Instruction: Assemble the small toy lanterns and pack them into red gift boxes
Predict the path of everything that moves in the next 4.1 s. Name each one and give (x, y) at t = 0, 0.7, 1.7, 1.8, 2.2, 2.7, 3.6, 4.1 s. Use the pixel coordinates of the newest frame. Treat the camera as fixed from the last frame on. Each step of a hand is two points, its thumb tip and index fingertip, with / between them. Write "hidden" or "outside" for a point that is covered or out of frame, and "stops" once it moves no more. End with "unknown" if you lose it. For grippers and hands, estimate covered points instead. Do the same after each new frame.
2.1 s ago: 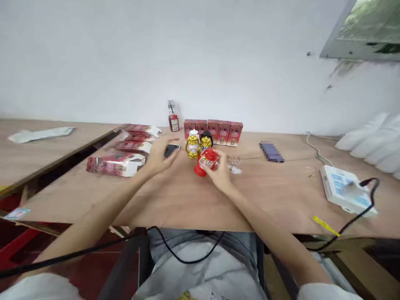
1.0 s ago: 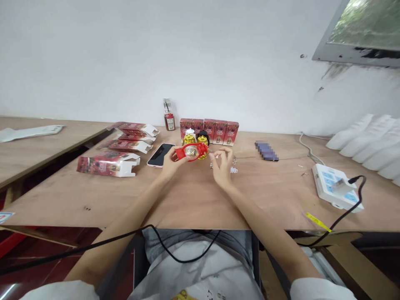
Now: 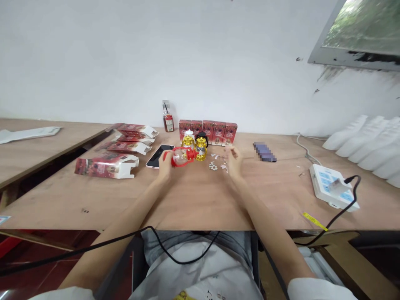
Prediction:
red toy lantern: (181, 156) (180, 155) (176, 162) (178, 162) (190, 165) (192, 170) stops
left hand: (174, 152)/(174, 154) (171, 151)/(172, 154) (175, 148)/(179, 149) (176, 148)/(180, 148) (196, 171)/(194, 157) (198, 174)/(198, 162) stops
right hand: (229, 146)/(224, 152) (228, 158)/(228, 158) (226, 158)/(224, 155) (224, 155)/(223, 151) (197, 167)/(198, 163) (196, 169)/(196, 168) stops

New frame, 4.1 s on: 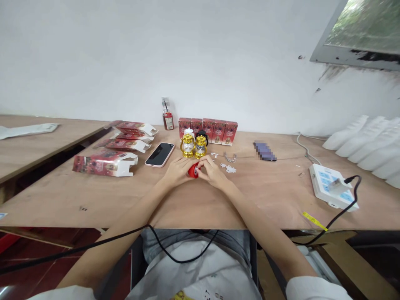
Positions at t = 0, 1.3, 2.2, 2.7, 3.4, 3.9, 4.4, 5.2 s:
left hand: (198, 174)/(199, 162) (194, 170)/(195, 158) (194, 170)/(195, 158) (194, 170)/(195, 158) (194, 168)/(196, 159) stops
right hand: (198, 170)/(197, 169) (204, 166)/(205, 166) (214, 151)/(215, 154) (215, 154)/(213, 155) (196, 167)/(196, 169) (194, 168)/(198, 170) (194, 168)/(198, 170) (195, 163)/(198, 168)

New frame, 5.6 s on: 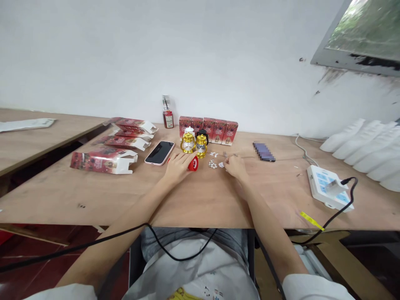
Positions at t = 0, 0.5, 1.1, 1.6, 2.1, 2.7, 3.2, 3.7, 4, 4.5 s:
left hand: (193, 165)/(197, 152) (197, 169)/(199, 154) (196, 166)/(201, 157) stops
right hand: (226, 161)/(225, 165) (225, 160)/(222, 160) (196, 166)/(197, 167) (199, 169)/(198, 171) (198, 168)/(199, 171) (195, 169)/(199, 170) stops

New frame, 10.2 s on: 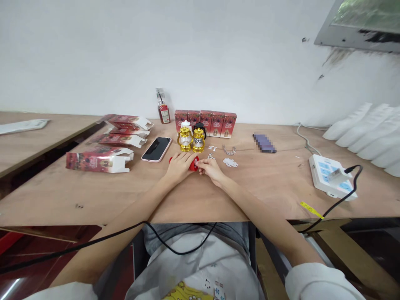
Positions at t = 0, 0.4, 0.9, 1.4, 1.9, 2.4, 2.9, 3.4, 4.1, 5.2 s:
red toy lantern: (193, 164) (193, 164) (193, 165) (194, 165) (193, 163) (192, 163) (192, 164) (192, 163) (193, 161) (186, 153)
left hand: (197, 166)/(198, 155) (195, 166)/(198, 155) (195, 164)/(197, 154) (196, 165)/(197, 154) (197, 167)/(197, 161) (197, 166)/(196, 161) (197, 166)/(196, 161) (195, 162)/(197, 159) (196, 163)/(196, 154) (193, 157)/(187, 153)
right hand: (193, 163)/(195, 166) (193, 163)/(196, 166) (195, 162)/(196, 165) (196, 162)/(196, 165) (196, 162)/(196, 166) (196, 162)/(197, 165) (196, 161)/(197, 164) (198, 163)/(198, 162) (203, 157)/(202, 157) (223, 150)/(219, 148)

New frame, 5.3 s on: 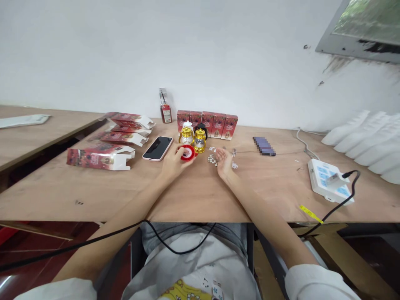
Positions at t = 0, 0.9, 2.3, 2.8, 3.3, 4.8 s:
red toy lantern: (188, 152) (191, 154) (195, 158) (186, 148) stops
left hand: (194, 157)/(188, 153) (195, 160)/(186, 155) (192, 163)/(190, 150) (187, 158)/(180, 152) (190, 182)/(191, 171) (208, 166)/(206, 159)
right hand: (223, 150)/(220, 149) (201, 165)/(201, 153) (198, 158)/(200, 152) (187, 177)/(186, 165) (188, 179)/(188, 176) (229, 129)/(232, 117)

